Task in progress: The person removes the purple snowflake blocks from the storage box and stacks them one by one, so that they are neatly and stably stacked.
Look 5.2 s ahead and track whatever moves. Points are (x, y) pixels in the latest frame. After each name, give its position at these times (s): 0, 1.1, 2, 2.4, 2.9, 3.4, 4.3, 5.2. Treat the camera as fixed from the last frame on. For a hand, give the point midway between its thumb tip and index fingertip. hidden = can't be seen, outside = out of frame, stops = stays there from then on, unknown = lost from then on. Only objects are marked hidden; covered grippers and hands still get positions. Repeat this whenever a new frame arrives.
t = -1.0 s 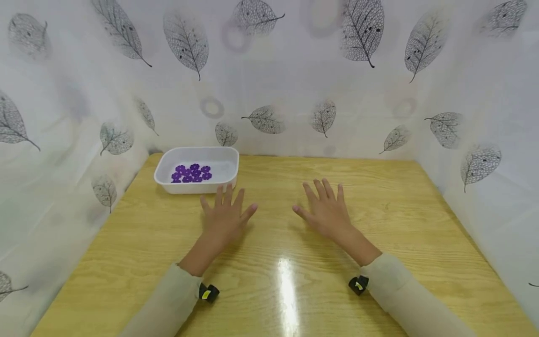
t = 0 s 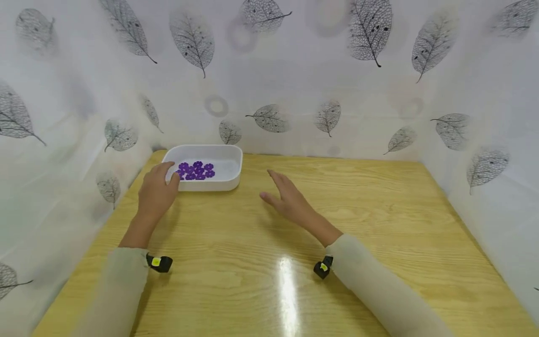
white plastic storage box: (202, 168) (200, 168) (201, 168) (201, 169) (206, 174) (220, 179) (246, 188) (278, 196)
purple snowflake block: (210, 173) (210, 173) (210, 173) (211, 174) (215, 179) (226, 184) (250, 193) (280, 200)
purple snowflake block: (209, 167) (209, 167) (209, 167) (209, 168) (214, 172) (224, 177) (247, 185) (277, 192)
purple snowflake block: (200, 177) (200, 177) (200, 177) (201, 179) (206, 183) (217, 189) (242, 198) (271, 206)
left hand: (174, 166) (155, 162) (159, 163) (160, 164) (165, 170) (178, 178) (205, 188) (236, 195)
right hand: (264, 182) (235, 166) (234, 168) (234, 170) (241, 173) (255, 178) (285, 187) (317, 198)

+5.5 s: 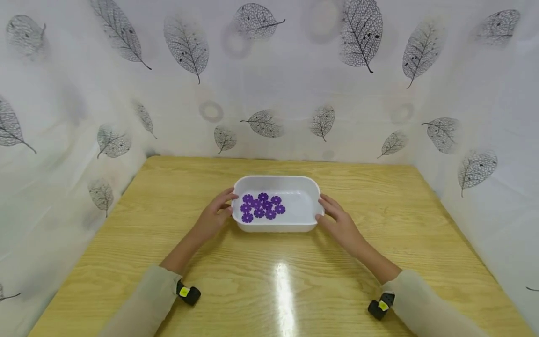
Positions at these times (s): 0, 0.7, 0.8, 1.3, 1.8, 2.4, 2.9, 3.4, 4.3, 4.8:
right hand: (317, 207) (319, 212) (319, 212) (318, 212) (319, 200) (291, 196) (285, 206) (282, 212) stops

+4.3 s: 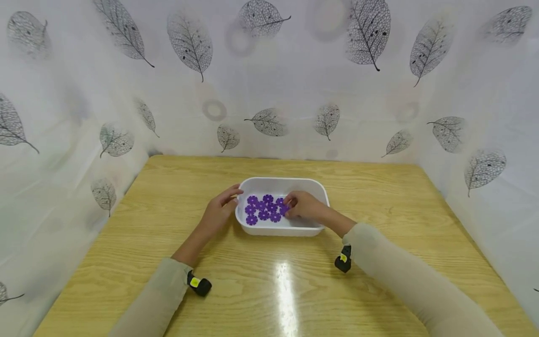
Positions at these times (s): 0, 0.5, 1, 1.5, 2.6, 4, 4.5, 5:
purple snowflake block: (285, 210) (285, 209) (285, 210) (286, 211) (293, 198) (353, 215) stops
right hand: (284, 211) (284, 211) (285, 212) (285, 213) (292, 201) (351, 216) stops

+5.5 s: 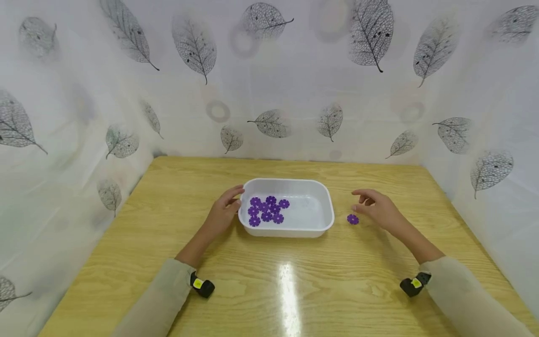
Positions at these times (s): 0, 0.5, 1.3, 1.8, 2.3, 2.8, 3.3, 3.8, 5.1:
right hand: (351, 200) (308, 196) (285, 197) (283, 200) (283, 205) (284, 207) (283, 204) (283, 205) (287, 197)

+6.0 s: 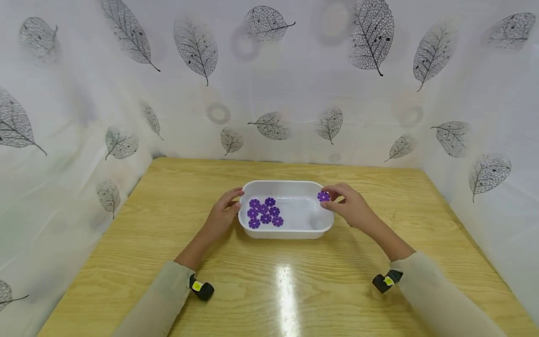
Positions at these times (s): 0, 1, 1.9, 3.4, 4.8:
purple snowflake block: (323, 197) (355, 217) (353, 220) stops
right hand: (321, 197) (354, 217) (351, 221) (360, 203) (292, 199)

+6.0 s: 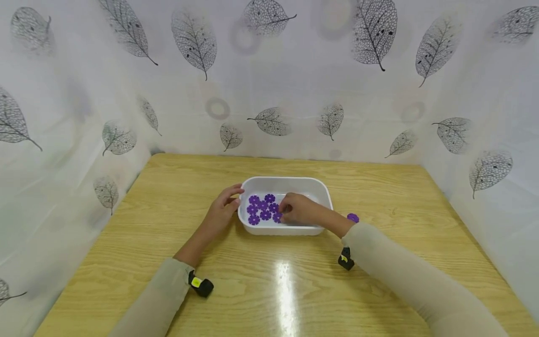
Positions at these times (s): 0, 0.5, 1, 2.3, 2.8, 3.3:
purple snowflake block: (278, 217) (281, 214) (281, 214) (280, 209) (281, 204) (287, 201)
right hand: (280, 218) (282, 214) (281, 217) (279, 213) (277, 208) (285, 205)

